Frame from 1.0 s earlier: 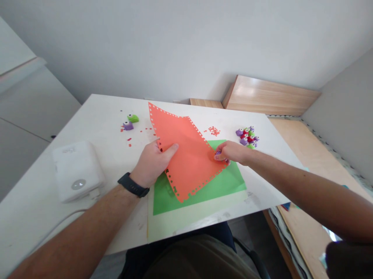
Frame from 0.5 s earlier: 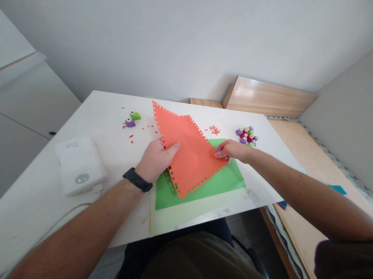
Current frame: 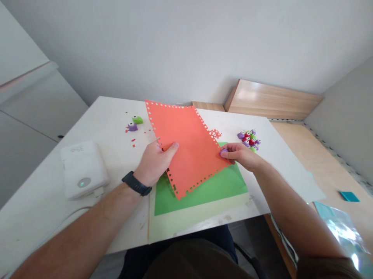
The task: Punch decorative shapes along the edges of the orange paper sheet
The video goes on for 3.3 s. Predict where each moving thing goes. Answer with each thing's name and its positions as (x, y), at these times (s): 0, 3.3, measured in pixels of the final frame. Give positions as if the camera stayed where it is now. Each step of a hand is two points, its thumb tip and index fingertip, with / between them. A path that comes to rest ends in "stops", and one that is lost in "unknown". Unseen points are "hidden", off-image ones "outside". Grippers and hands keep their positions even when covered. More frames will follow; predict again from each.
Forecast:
orange paper sheet: (186, 147) (183, 139)
right hand: (220, 155)/(220, 156) (218, 149)/(214, 148)

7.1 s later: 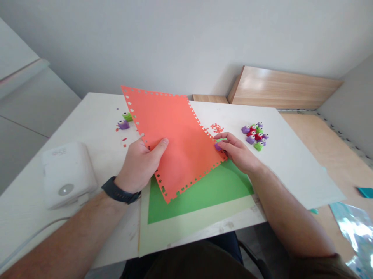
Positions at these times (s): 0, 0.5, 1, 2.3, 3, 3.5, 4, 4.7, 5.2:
right hand: (218, 143)/(215, 139) (221, 143)/(217, 141) (222, 142)/(218, 141) (218, 142)/(215, 143) (219, 140)/(217, 143) (221, 137)/(221, 149) (218, 141)/(214, 148) (217, 143)/(215, 150) (218, 144)/(215, 147)

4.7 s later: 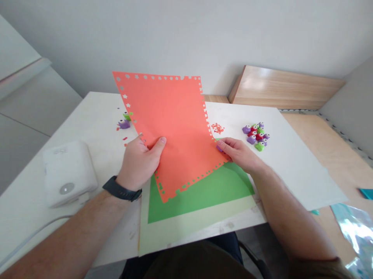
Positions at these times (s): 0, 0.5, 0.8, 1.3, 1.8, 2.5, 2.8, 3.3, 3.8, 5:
orange paper sheet: (176, 133) (175, 132) (176, 133) (175, 132) (173, 126) stops
right hand: (217, 143)/(215, 150) (219, 144)/(216, 147) (219, 142)/(216, 146) stops

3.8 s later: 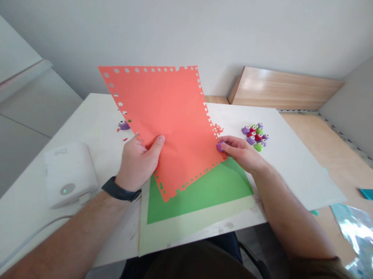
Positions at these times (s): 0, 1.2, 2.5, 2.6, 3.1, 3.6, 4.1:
orange paper sheet: (172, 127) (172, 127) (175, 131) (175, 131) (176, 132) (176, 134) (177, 136)

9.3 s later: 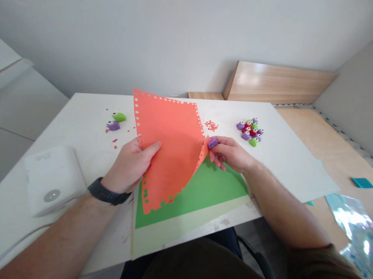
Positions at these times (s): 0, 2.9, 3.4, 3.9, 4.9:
purple craft punch: (213, 143) (224, 142) (221, 141) (220, 136) (217, 138)
right hand: (211, 151)/(208, 148) (220, 138)/(220, 139) (217, 139)/(217, 137) (220, 129)/(215, 136) (218, 129)/(214, 142)

